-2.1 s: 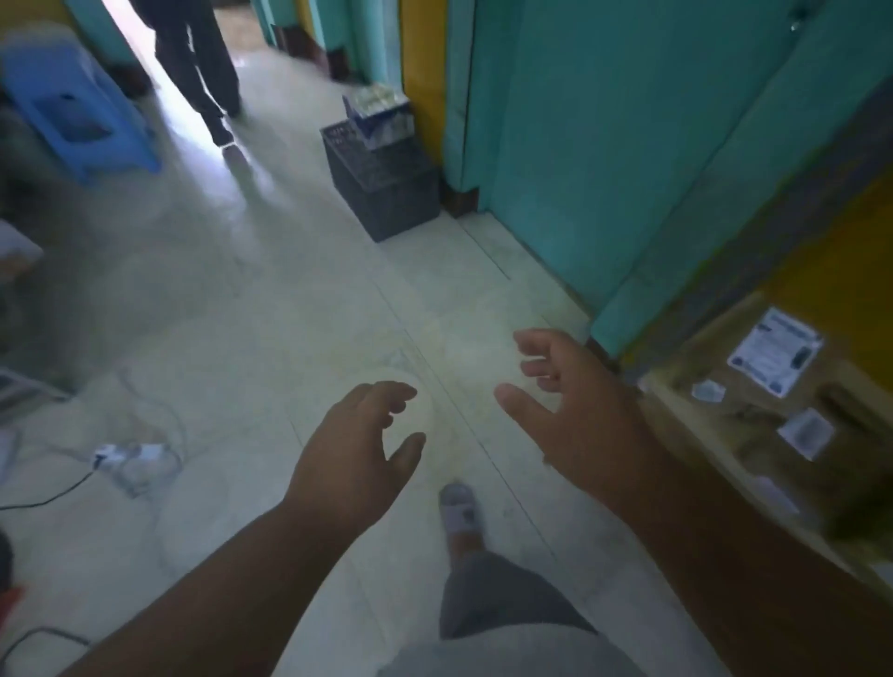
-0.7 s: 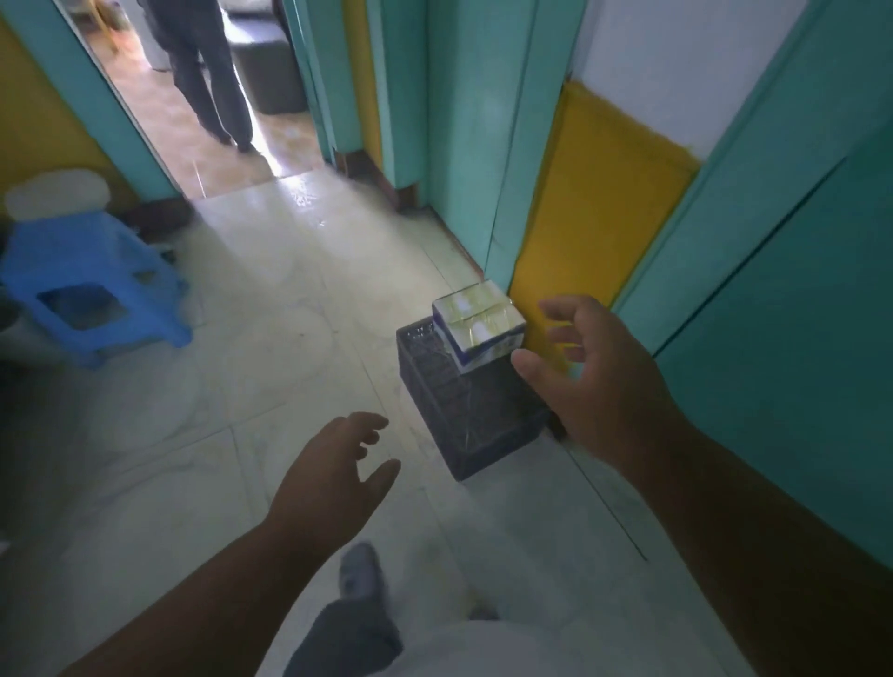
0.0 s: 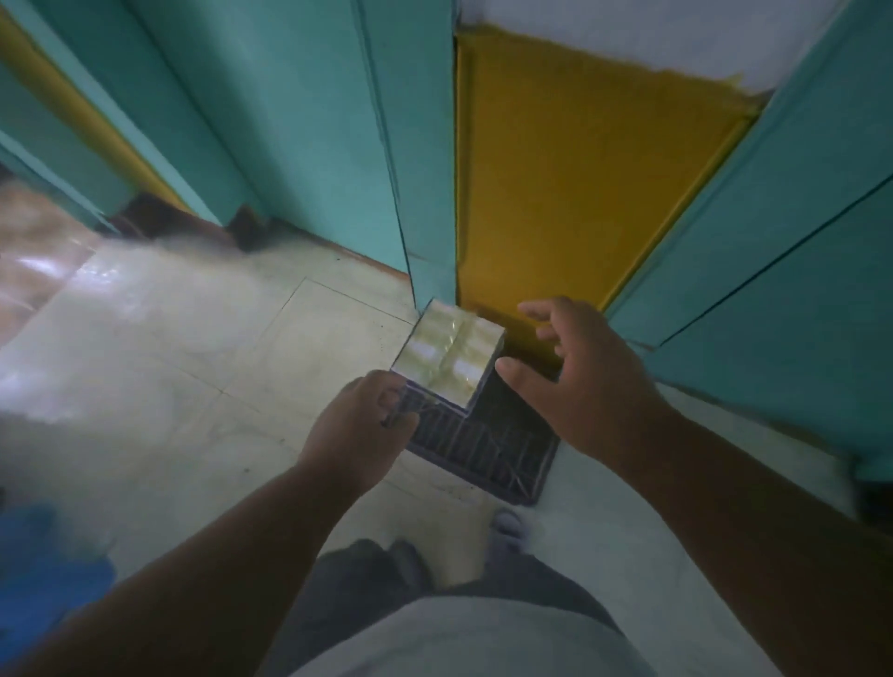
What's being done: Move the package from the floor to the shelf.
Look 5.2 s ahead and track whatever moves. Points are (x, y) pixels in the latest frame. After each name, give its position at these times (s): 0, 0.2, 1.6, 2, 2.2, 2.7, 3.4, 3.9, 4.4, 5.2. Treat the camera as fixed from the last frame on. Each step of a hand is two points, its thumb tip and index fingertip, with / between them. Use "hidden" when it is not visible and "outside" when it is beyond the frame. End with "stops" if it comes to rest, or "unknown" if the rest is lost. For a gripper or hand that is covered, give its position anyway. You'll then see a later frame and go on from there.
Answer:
white and purple taped box: (448, 356) (448, 356) (419, 350) (395, 276) (407, 223) (341, 248) (748, 619) outside hidden hidden
left hand: (411, 410)/(403, 384) (369, 375)/(368, 352) (342, 299)/(347, 285) (280, 186)/(297, 192) (236, 136)/(269, 112) (175, 67)/(252, 82) (643, 535)/(723, 423) outside unknown
right hand: (499, 359)/(520, 305) (443, 326)/(475, 287) (449, 316)/(475, 315) (417, 263)/(436, 219) (462, 187)/(468, 210) (355, 195)/(387, 161) outside unknown

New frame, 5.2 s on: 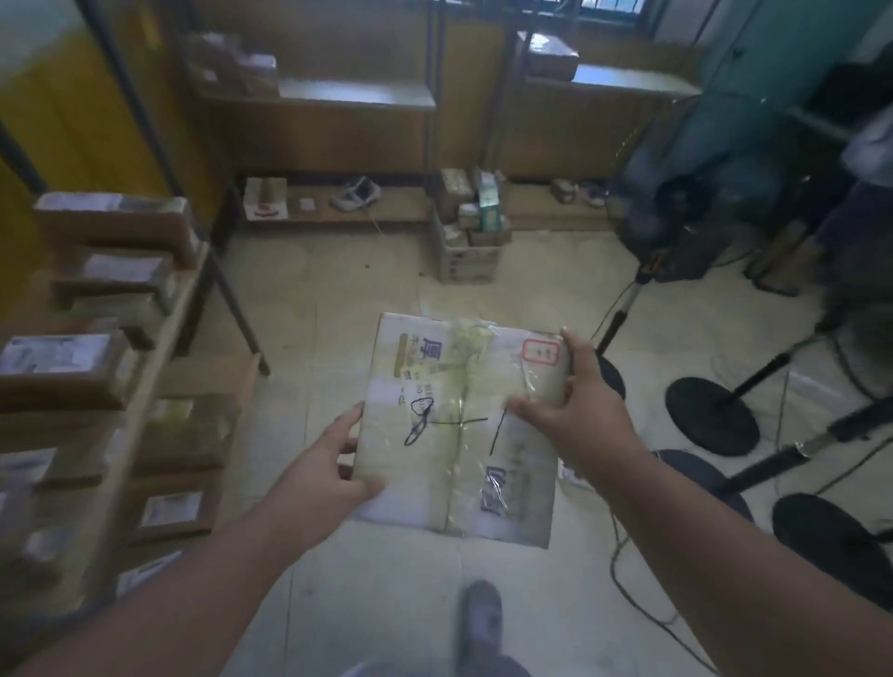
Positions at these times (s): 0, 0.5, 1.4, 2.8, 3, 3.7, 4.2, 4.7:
white and purple taped box: (460, 429) (403, 259) (295, 256) (215, 354) (211, 358) (220, 342) stops
left hand: (381, 487)/(373, 405) (367, 310)/(340, 270) (309, 295)/(272, 287) (236, 369)/(206, 376) (229, 369)/(198, 382) (251, 356)/(224, 362) (303, 309)/(280, 315) (356, 215)/(333, 218)
right hand: (506, 400)/(559, 326) (424, 232)/(438, 186) (300, 243)/(276, 220) (217, 344)/(204, 335) (212, 347)/(201, 338) (233, 335)/(219, 326) (287, 276)/(266, 268) (340, 169)/(313, 159)

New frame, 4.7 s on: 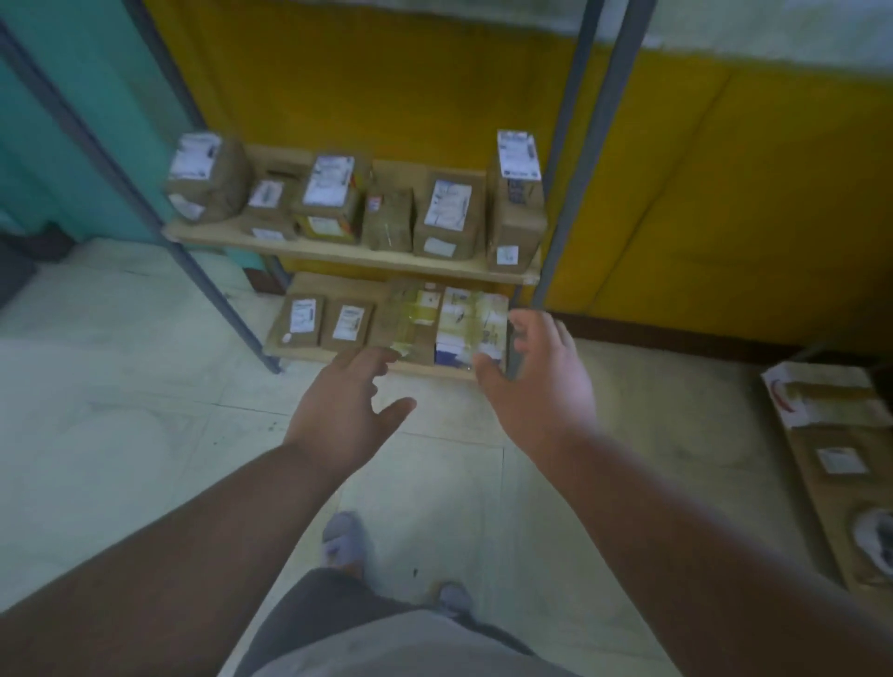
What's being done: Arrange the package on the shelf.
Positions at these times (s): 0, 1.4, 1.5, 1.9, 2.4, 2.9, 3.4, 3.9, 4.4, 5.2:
left hand: (412, 398)/(396, 353) outside outside outside outside outside outside outside outside outside
right hand: (475, 349)/(509, 305) outside outside outside outside outside outside outside outside outside

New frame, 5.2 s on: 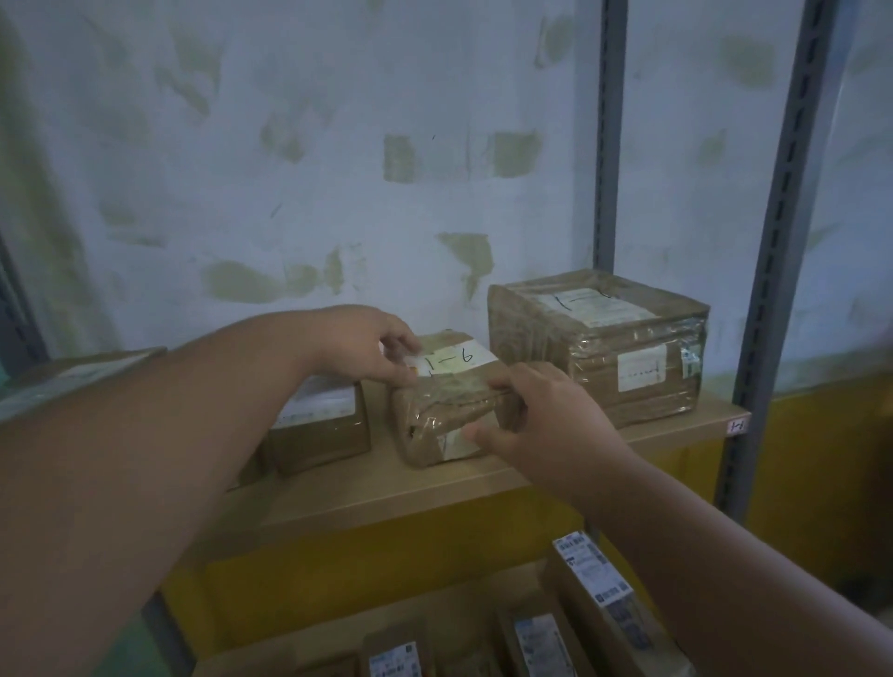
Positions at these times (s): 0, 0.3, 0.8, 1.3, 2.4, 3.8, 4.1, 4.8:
crumpled taped brown parcel: (449, 396) (461, 397) (465, 394) stops
small brown box with large white label: (318, 423) (318, 423) (318, 423) (318, 423) (323, 413) (329, 407) stops
small taped box with pale label: (248, 472) (248, 472) (248, 472) (248, 472) (248, 472) (248, 472) (248, 472) (179, 465)
left hand: (423, 379)/(424, 355) (439, 392)/(446, 355) (447, 384)/(447, 351) (375, 355)/(375, 339) (305, 381)/(311, 363) (245, 384)/(251, 356) (160, 399)/(169, 364) (179, 435)/(226, 393)
right hand: (461, 425)/(482, 372) (471, 421)/(491, 370) (484, 412)/(497, 369) (434, 406)/(449, 351) (344, 407)/(352, 382) (309, 415)/(317, 384) (176, 467)/(196, 423) (203, 459)/(217, 449)

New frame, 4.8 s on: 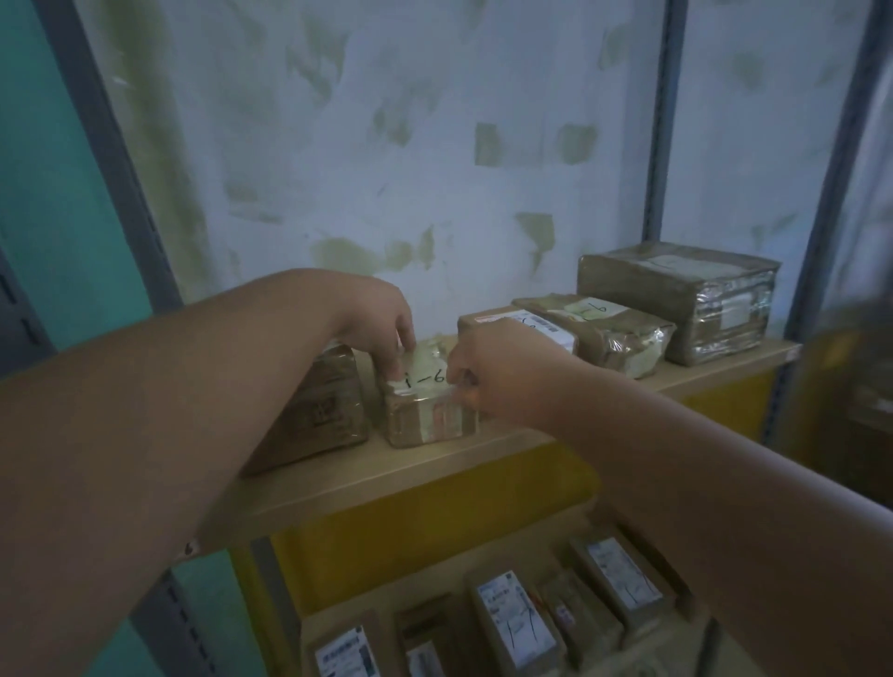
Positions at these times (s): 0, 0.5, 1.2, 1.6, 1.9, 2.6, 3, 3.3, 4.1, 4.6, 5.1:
small taped box with pale label: (430, 395) (431, 393) (418, 420) (418, 420) (418, 420) (418, 420) (418, 420) (418, 420) (418, 420) hidden hidden
long brown box with printed end: (318, 412) (318, 412) (292, 392) (294, 398) (303, 407) (287, 401) (287, 396) (221, 370) (221, 370) hidden hidden
brown box with barcode label marked 1-7: (349, 650) (349, 650) (349, 650) (349, 650) (349, 650) (349, 650) (349, 650) (349, 650) (349, 650) (349, 650) outside
left hand: (396, 379)/(409, 346) (403, 380)/(409, 347) (290, 329)/(277, 324) (288, 345)/(273, 338) (283, 356)/(280, 338) (261, 350)/(265, 336) (272, 331)/(276, 308) (386, 382)/(388, 327) outside outside outside
right hand: (454, 387)/(450, 383) (463, 379)/(453, 379) (330, 375)/(343, 339) (316, 388)/(324, 357) (328, 400)/(333, 367) (302, 397)/(310, 360) (309, 381)/(329, 322) (433, 327)/(443, 273) (606, 674)/(576, 610) outside/(401, 644) (360, 666)/(344, 617)

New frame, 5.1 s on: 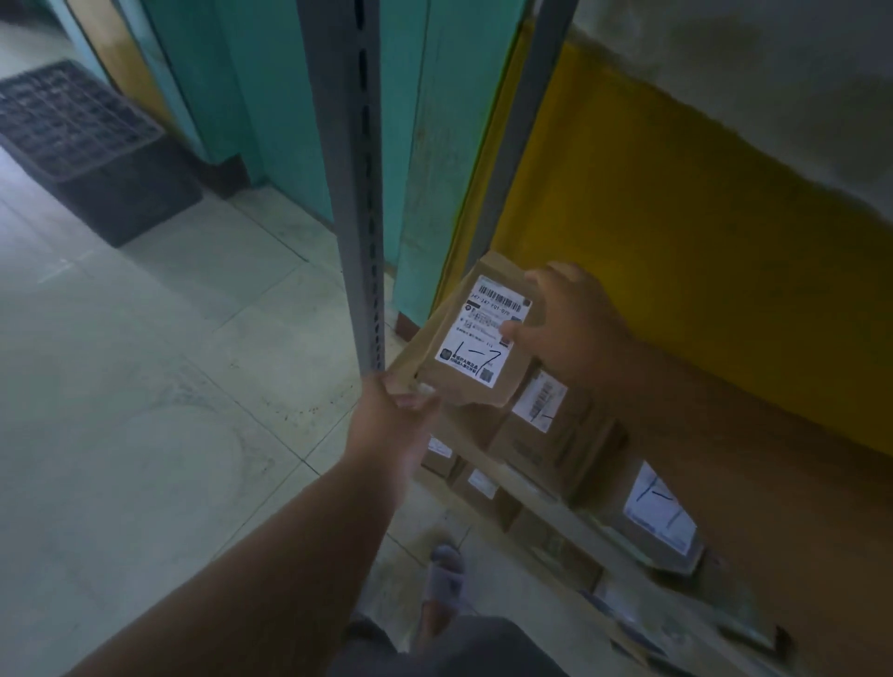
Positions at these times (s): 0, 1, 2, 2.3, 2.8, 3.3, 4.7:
brown box with orange patch marked 1-7: (653, 510) (653, 510) (653, 510) (653, 510) (653, 510) (686, 500) (647, 468)
small taped parcel with red sticker: (733, 600) (733, 600) (733, 600) (733, 600) (733, 600) (733, 600) (751, 583)
left hand: (449, 388)/(416, 379) (421, 403)/(421, 372) (536, 478)/(537, 471) (532, 471)/(531, 460) (584, 517)/(556, 490) (629, 516)/(591, 484) (743, 646)/(689, 599)
right hand: (499, 325)/(525, 275) (480, 351)/(509, 299) (565, 391)/(583, 382) (562, 392)/(579, 379) (663, 430)/(670, 406) (688, 458)/(688, 420) (738, 545)/(752, 527)

